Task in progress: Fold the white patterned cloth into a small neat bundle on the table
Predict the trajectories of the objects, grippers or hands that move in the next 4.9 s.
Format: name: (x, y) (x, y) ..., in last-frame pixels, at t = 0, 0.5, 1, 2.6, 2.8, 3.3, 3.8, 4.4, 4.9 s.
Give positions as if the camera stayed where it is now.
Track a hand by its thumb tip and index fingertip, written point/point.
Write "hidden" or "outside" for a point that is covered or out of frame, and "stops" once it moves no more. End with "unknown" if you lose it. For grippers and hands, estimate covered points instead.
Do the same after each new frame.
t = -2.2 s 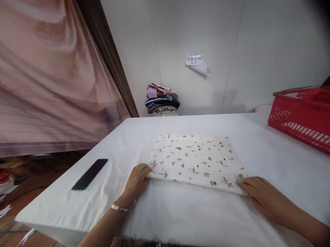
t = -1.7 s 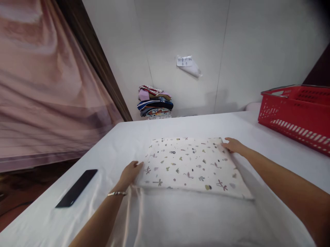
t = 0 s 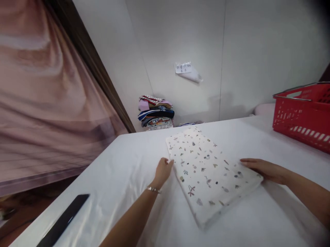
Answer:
white patterned cloth: (205, 167) (200, 168) (173, 178) (172, 165) (173, 165) (163, 159) (188, 119) (191, 164) (190, 167)
left hand: (173, 160)/(170, 160) (172, 168)/(168, 159) (196, 233)/(192, 211) (136, 211)/(139, 195) (134, 213)/(137, 195) (128, 158)/(130, 150) (138, 126)/(140, 121) (145, 193)/(151, 184) (231, 198)/(226, 182)
right hand: (241, 163)/(237, 162) (237, 186)/(234, 174) (208, 216)/(207, 204) (204, 142)/(204, 145) (206, 143)/(206, 148) (207, 137)/(206, 135) unknown

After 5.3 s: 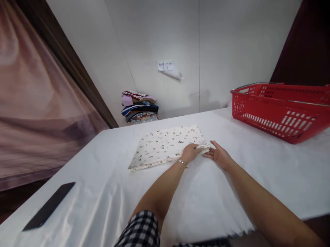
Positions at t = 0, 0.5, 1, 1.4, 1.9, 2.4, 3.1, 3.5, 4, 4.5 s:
left hand: (203, 149)/(202, 150) (200, 146)/(200, 149) (204, 147)/(205, 147) (203, 146)/(204, 148) (200, 147)/(203, 142) (203, 151)/(204, 146) (203, 148)/(205, 149) (201, 149)/(204, 148) (202, 150)/(205, 152) (203, 149)/(205, 152)
right hand: (211, 143)/(207, 141) (206, 150)/(209, 143) stops

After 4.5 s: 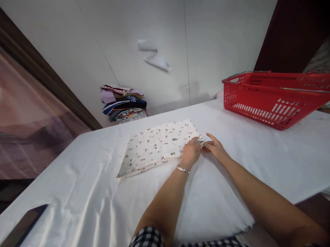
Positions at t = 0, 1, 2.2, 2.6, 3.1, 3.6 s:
white patterned cloth: (158, 145) (158, 145) (159, 145) (160, 145) (164, 145) (166, 144)
left hand: (200, 145)/(201, 147) (201, 146)/(201, 147) (198, 145)/(199, 141) (200, 145)/(201, 146) (195, 149)/(197, 147) (179, 156)/(181, 151)

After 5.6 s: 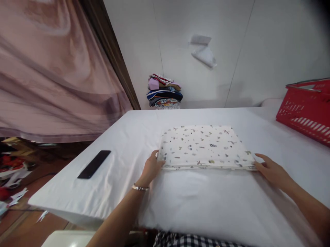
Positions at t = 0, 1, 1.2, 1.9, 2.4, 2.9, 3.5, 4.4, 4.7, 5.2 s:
left hand: (163, 160)/(159, 150) (180, 133)/(176, 128) (187, 134)/(184, 128) (177, 134)/(174, 128) (173, 135)/(171, 130) (183, 155)/(183, 145) (182, 160)/(180, 150) (192, 164)/(192, 165) (192, 163)/(192, 166) (193, 167)/(192, 168)
right hand: (253, 160)/(253, 155) (212, 131)/(211, 127) (202, 132)/(201, 127) (213, 133)/(213, 127) (219, 135)/(220, 130) (224, 151)/(222, 143) (222, 156)/(219, 148) (208, 164)/(203, 164) (208, 165)/(204, 165) (209, 167)/(204, 167)

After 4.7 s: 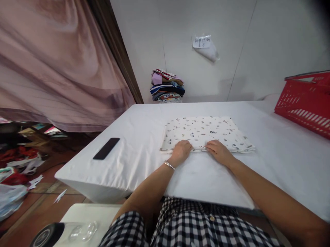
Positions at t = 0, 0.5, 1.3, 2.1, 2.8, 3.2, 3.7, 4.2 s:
left hand: (193, 147)/(192, 150) (193, 151)/(193, 152) (160, 148)/(160, 154) (158, 151)/(160, 151) (162, 149)/(160, 147) (160, 145)/(161, 146) stops
right hand: (207, 148)/(203, 149) (207, 151)/(203, 151) (206, 150)/(203, 150) (167, 147)/(168, 149) (167, 149)/(163, 149) (166, 150)/(163, 151) (182, 152)/(179, 152) (264, 145)/(261, 145)

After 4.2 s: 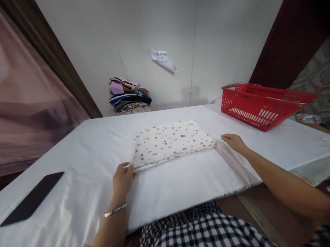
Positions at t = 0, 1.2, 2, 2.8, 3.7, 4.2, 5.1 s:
left hand: (133, 165)/(131, 164) (133, 165)/(131, 164) (133, 165)/(132, 164) (131, 167)/(132, 165) (163, 158)/(164, 160) (161, 158)/(162, 161) (168, 157)/(166, 157)
right hand: (221, 139)/(219, 140) (210, 143)/(214, 144) unknown

